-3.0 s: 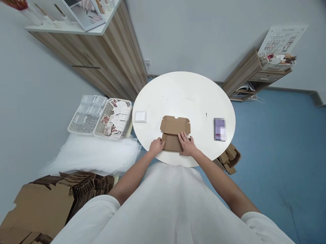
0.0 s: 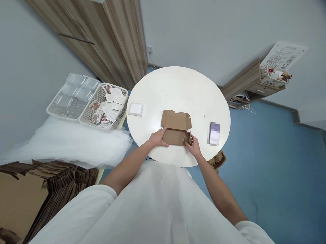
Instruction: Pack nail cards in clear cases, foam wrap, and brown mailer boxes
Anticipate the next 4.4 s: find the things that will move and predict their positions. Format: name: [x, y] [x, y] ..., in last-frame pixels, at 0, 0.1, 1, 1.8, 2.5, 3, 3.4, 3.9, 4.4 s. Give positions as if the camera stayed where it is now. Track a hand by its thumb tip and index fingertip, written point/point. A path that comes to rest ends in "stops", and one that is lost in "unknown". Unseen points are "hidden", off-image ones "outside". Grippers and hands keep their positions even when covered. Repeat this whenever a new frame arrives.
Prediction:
brown cardboard mailer box: [176, 129] [176, 128] [177, 128] [181, 124] stops
white foam-wrapped case: [136, 109] [136, 109] [136, 109] [136, 109] [136, 109] [136, 109] [136, 109] [138, 110] [152, 116]
left hand: [169, 147]/[167, 126] [169, 147]/[167, 126] [164, 142]/[164, 137] [172, 142]/[168, 131] [173, 143]/[165, 131] [146, 132]/[142, 124] [133, 116]/[127, 109] [132, 110]/[133, 108] [145, 117]/[145, 114]
right hand: [187, 143]/[190, 134] [185, 142]/[189, 134] [184, 141]/[186, 141] [186, 141]/[188, 136] [188, 144]/[191, 137] [164, 138]/[166, 130] [143, 119]/[146, 117] [141, 111]/[144, 110] [156, 118]/[159, 117]

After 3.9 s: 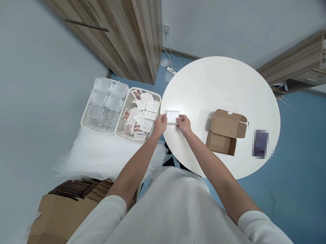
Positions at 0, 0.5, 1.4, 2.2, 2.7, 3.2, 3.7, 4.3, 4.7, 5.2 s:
brown cardboard mailer box: [226, 132] [226, 132] [226, 132] [226, 132] [221, 133] [217, 130] [221, 133] [219, 143] [221, 146] [213, 144]
white foam-wrapped case: [172, 117] [192, 127] [218, 140] [213, 140] [209, 140] [209, 140] [209, 140] [209, 140] [209, 140] hidden
left hand: [167, 118]/[166, 115] [187, 129]/[184, 124] [222, 147]/[217, 140] [219, 151]/[215, 146] [210, 145]/[207, 142] [203, 117]/[201, 121] [210, 131]/[213, 122] [210, 135]/[208, 135] [213, 139]/[208, 138] [206, 147]/[197, 136]
right hand: [177, 119]/[179, 116] [200, 132]/[202, 128] [226, 149]/[224, 146] [222, 150]/[219, 146] [229, 151]/[224, 146] [249, 127]/[235, 127] [242, 134]/[236, 125] [241, 145]/[234, 138] [247, 144]/[235, 143] [227, 149]/[226, 144]

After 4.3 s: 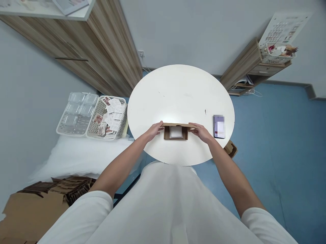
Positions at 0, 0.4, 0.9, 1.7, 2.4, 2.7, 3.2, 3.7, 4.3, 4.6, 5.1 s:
brown cardboard mailer box: [176, 130] [177, 131] [176, 133] [176, 134] [177, 135] [177, 136] [178, 136] [176, 137] [176, 136] [175, 137] [173, 141]
left hand: [162, 122]/[166, 124] [165, 124]/[166, 127] [168, 136]/[161, 128] [164, 145]/[164, 134] [166, 133]/[166, 127] [166, 135]/[164, 126] [166, 136]/[166, 128] [164, 131]/[166, 133] [164, 137]/[166, 135] [165, 142]/[163, 137] [166, 145]/[162, 138]
right hand: [194, 128]/[189, 124] [194, 125]/[188, 127] [187, 135]/[189, 132] [190, 145]/[188, 137] [191, 134]/[188, 134] [191, 134]/[190, 140] [191, 137]/[190, 142] [191, 135]/[187, 138] [188, 141]/[187, 135] [184, 146]/[185, 140] [181, 147]/[186, 141]

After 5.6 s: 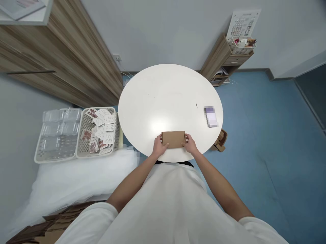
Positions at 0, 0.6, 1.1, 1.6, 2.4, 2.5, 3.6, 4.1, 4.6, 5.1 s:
brown cardboard mailer box: [173, 140] [209, 144] [245, 143] [233, 136] hidden hidden hidden hidden hidden hidden
left hand: [168, 144]/[162, 135] [212, 144]/[203, 135] [251, 145]/[241, 135] [231, 150]/[225, 146] [162, 152]/[159, 147] [159, 154]/[155, 149] [100, 155]/[93, 153] [96, 150]/[98, 150] [95, 152]/[95, 145] [92, 148]/[92, 143]
right hand: [183, 144]/[184, 135] [223, 145]/[224, 139] [261, 146]/[260, 144] [245, 154]/[246, 152] [177, 144]/[174, 142] [172, 145]/[170, 143] [108, 146]/[107, 145] [97, 143]/[94, 141] [95, 141]/[95, 143] [100, 137]/[101, 138]

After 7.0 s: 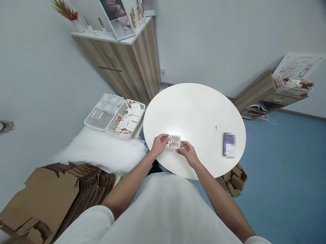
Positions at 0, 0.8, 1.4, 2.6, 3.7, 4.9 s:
nail card with reddish nails: [174, 142] [180, 146] [173, 145] [162, 141] [152, 135] [152, 128]
left hand: [169, 138]/[169, 137] [174, 148]/[176, 144] [167, 140]/[167, 138] [156, 149]/[157, 132] [150, 140]/[150, 131] [146, 136]/[149, 131]
right hand: [180, 148]/[180, 143] [182, 154]/[186, 142] [179, 149]/[180, 148] [166, 142]/[169, 136] [154, 139]/[156, 131] [152, 139]/[152, 133]

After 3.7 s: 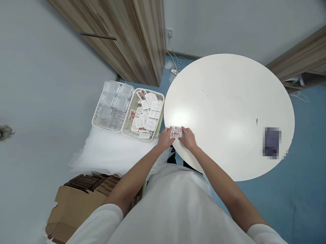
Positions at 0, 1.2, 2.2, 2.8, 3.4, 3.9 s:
nail card with reddish nails: [176, 132] [176, 125] stops
left hand: [174, 139]/[173, 127] [171, 136]/[173, 129] [171, 137]/[173, 128] [169, 153]/[170, 145] [155, 173]/[153, 161] [136, 170]/[133, 155]
right hand: [180, 137]/[180, 127] [178, 139]/[177, 130] [180, 139]/[178, 131] [190, 150]/[186, 142] [168, 160]/[164, 153] [144, 155]/[144, 149]

